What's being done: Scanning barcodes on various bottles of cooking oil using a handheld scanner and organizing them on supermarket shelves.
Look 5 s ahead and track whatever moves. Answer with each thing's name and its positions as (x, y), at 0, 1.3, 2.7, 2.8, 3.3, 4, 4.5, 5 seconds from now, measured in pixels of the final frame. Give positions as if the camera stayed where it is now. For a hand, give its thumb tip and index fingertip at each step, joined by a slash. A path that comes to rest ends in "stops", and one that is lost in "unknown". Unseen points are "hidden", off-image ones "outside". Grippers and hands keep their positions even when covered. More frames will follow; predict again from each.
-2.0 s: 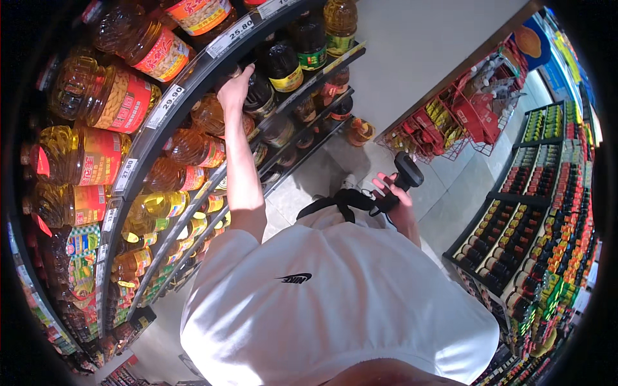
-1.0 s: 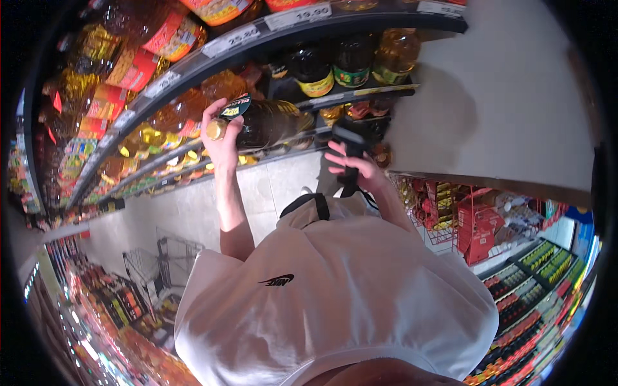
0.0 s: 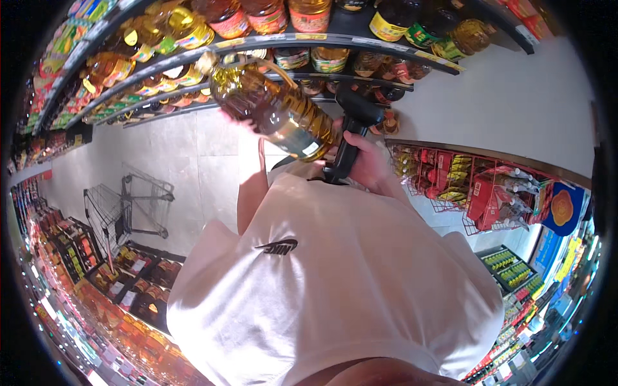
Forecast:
black handheld barcode scanner: (353, 125) (346, 182) (417, 87) (429, 101) (449, 122) (446, 115) (447, 114) (428, 107)
oil bottle with dark label and neck tag: (273, 109) (271, 114) (432, 51) (429, 30) (388, 10) (439, 4) stops
dark oil bottle with yellow label: (394, 17) (394, 17) (394, 17) (394, 17) (394, 17) (391, 18) (381, 22) (363, 79)
left hand: (222, 98)/(243, 69) (232, 91)/(259, 77) (372, 29)/(360, 16) (376, 9)/outside outside outside (411, 2)/outside (387, 43)/(374, 29)
right hand: (346, 132)/(333, 125) (342, 208)/(351, 194) (410, 92)/(408, 82) (423, 104)/(420, 95) (442, 125)/(441, 116) (442, 119)/(439, 111) (443, 118)/(440, 110) (426, 113)/(417, 101)

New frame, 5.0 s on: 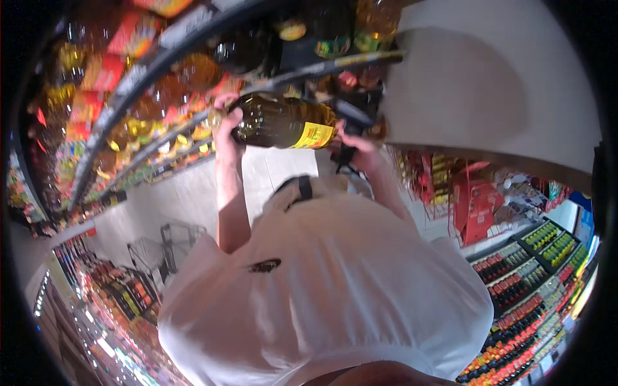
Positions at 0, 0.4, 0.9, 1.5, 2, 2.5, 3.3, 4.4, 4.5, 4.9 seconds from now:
black handheld barcode scanner: (351, 125) (322, 163) (296, 209) (294, 207) (313, 206) (282, 247) (283, 241) (345, 136) (345, 121) (343, 88)
dark oil bottle with yellow label: (282, 123) (265, 165) (253, 211) (259, 207) (264, 184) (249, 171) (248, 174) (284, 144) (284, 135) (286, 91)
left hand: (236, 112)/(234, 96) (211, 187)/(217, 148) (183, 245)/(206, 213) (210, 218)/(239, 201) (227, 183)/(238, 176) (208, 176)/(226, 163) (209, 178)/(226, 168) (271, 171)/(249, 118) (269, 147)/(252, 110) (272, 70)/(265, 55)
right hand: (346, 136)/(337, 124) (315, 170)/(307, 163) (294, 220)/(284, 213) (293, 212)/(281, 211) (309, 217)/(305, 207) (283, 270)/(287, 255) (282, 267)/(285, 252) (335, 144)/(325, 132) (335, 135)/(326, 122) (336, 96)/(328, 85)

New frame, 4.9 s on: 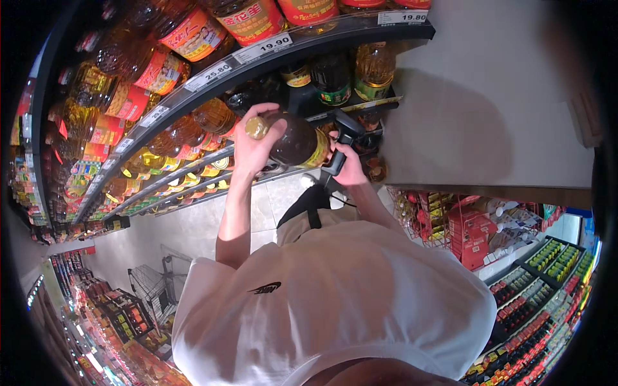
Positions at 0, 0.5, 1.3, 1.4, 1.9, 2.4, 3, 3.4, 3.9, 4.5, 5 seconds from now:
black handheld barcode scanner: (344, 137) (391, 161) (404, 165) (405, 167) (403, 171) (403, 177) (400, 191) (380, 219) (370, 273) (309, 295) (301, 300)
dark oil bottle with yellow label: (293, 140) (290, 94) stops
left hand: (282, 123)/(276, 108) (283, 72)/(273, 67) (321, 71)/(302, 57) (336, 66)/(319, 58) (356, 69)/(341, 55) (353, 71)/(337, 68) (333, 64)/(314, 52) (323, 205)/(319, 204) (267, 260)/(267, 257) (255, 305)/(259, 310) (241, 321)/(243, 319)
right hand: (338, 145)/(331, 134) (380, 165)/(378, 157) (396, 172)/(394, 162) (394, 173)/(393, 163) (390, 182)/(390, 169) (390, 187)/(386, 174) (388, 200)/(388, 190) (374, 228)/(381, 222) (361, 275)/(363, 276) (306, 301)/(308, 300) (301, 309)/(305, 309)

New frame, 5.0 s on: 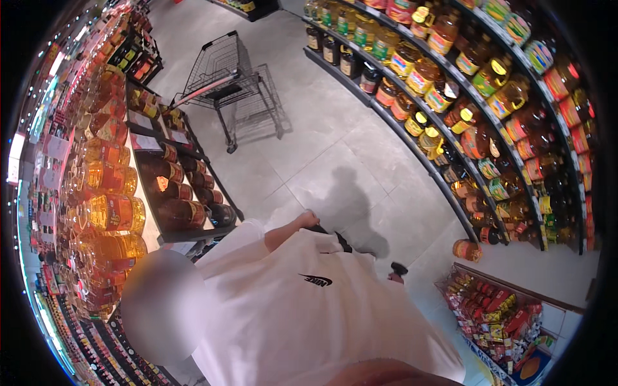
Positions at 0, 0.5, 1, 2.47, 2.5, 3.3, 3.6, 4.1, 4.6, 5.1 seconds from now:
black handheld barcode scanner: (398, 270) (363, 200) (352, 162) (290, 242) (292, 243) (293, 255) (285, 249) (353, 248) (423, 238) (431, 252)
wire shopping cart: (227, 79) (227, 79) (227, 79) (275, 80) (277, 81) (342, 106) (366, 115) (394, 125) (404, 142) (419, 162)
left hand: (318, 220)/(312, 219) (270, 185)/(270, 193) (221, 115)/(211, 109) (315, 89)/(311, 84) (318, 91)/(315, 86) (380, 149)/(378, 143) (406, 163)/(400, 158) (373, 155)/(373, 156) (350, 129)/(360, 113) (371, 141)/(381, 134)
right hand: (386, 277)/(386, 279) (355, 204)/(356, 206) (344, 169)/(345, 172) (280, 234)/(280, 238) (283, 236)/(282, 239) (289, 246)/(287, 247) (286, 245)/(284, 246) (348, 238)/(346, 239) (415, 230)/(419, 235) (420, 247)/(426, 248)

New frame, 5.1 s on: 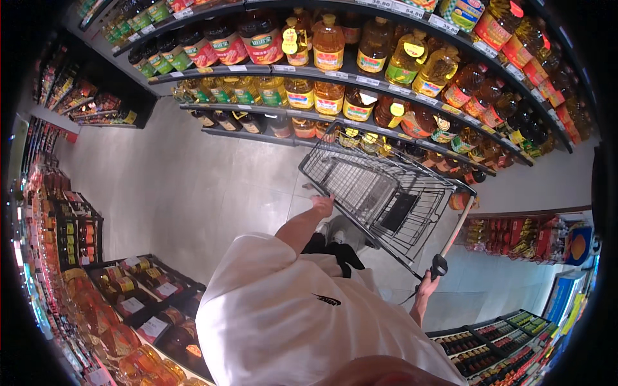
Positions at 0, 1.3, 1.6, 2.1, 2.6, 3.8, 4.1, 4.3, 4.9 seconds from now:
black handheld barcode scanner: (437, 268) (390, 235) (357, 221) (303, 202) (254, 193) (237, 179) (238, 177) (236, 176) (212, 178)
wire shopping cart: (381, 195) (316, 181) (292, 173) (258, 161) (231, 158) (223, 150) (230, 148) (228, 151) (231, 146)
left hand: (327, 210)/(330, 193) (234, 267)/(236, 272) (227, 280)/(232, 283) (217, 267)/(219, 268) (177, 212)/(182, 214) (173, 159)/(177, 164) (180, 158)/(181, 160) (181, 155)/(182, 162) (115, 62)/(117, 60)
right hand: (426, 271)/(432, 267) (380, 240)/(382, 239) (350, 225)/(353, 227) (297, 208)/(302, 209) (247, 198)/(253, 199) (231, 184)/(236, 185) (229, 183)/(238, 183) (227, 181)/(239, 181) (205, 179)/(208, 180)

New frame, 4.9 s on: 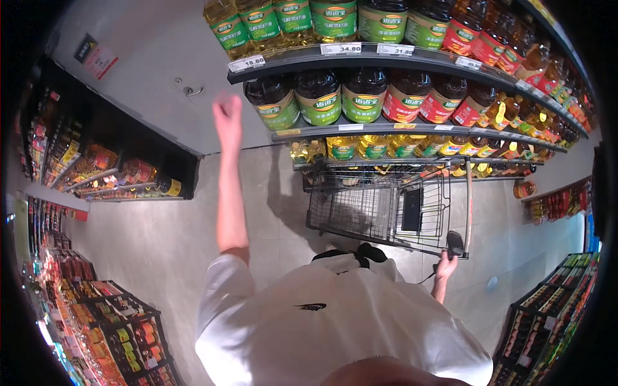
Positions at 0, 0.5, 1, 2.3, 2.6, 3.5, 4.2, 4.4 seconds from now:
black handheld barcode scanner: (454, 246) (423, 270) (418, 267) (416, 281) (420, 279) (432, 302) (486, 290) (494, 272)
wire shopping cart: (384, 205) (385, 199) (385, 199) (385, 199) (385, 199) (385, 199) (385, 199) (405, 218)
left hand: (236, 98)/(224, 96) outside outside (213, 8)/(202, 17) (221, 16)/(207, 25) (328, 218)/(327, 219) (360, 246)/(356, 244) (359, 246)/(351, 248)
right hand: (443, 250)/(444, 250) (414, 273)/(415, 274) (408, 270)/(410, 270) (407, 285)/(408, 286) (411, 284)/(412, 284) (424, 310)/(427, 309) (478, 293)/(478, 293) (488, 275)/(488, 274)

